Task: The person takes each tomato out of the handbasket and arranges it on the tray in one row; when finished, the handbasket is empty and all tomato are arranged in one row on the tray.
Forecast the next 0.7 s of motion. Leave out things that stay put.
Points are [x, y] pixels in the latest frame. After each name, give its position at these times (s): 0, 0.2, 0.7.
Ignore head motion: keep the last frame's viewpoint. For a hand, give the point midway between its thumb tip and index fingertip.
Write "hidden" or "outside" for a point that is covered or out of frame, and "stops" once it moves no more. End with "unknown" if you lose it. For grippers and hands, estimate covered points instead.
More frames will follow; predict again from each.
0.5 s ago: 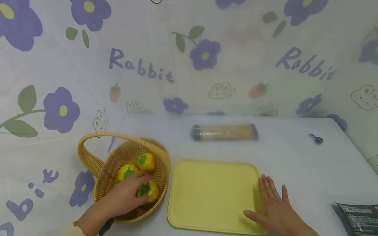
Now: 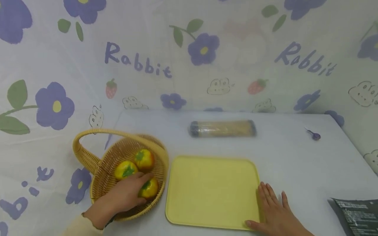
yellow-red tomato: [148, 187] [148, 187] [152, 197]
left hand: [157, 182] [158, 181] [163, 188]

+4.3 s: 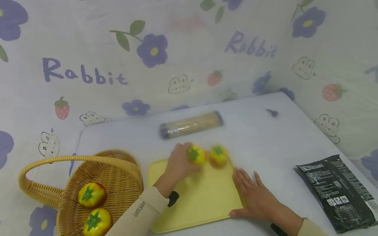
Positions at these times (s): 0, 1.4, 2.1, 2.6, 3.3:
yellow-red tomato: [92, 195] [94, 195] [151, 219] [180, 164] [180, 163]
left hand: [199, 154] [113, 178] [162, 200] [184, 160] unknown

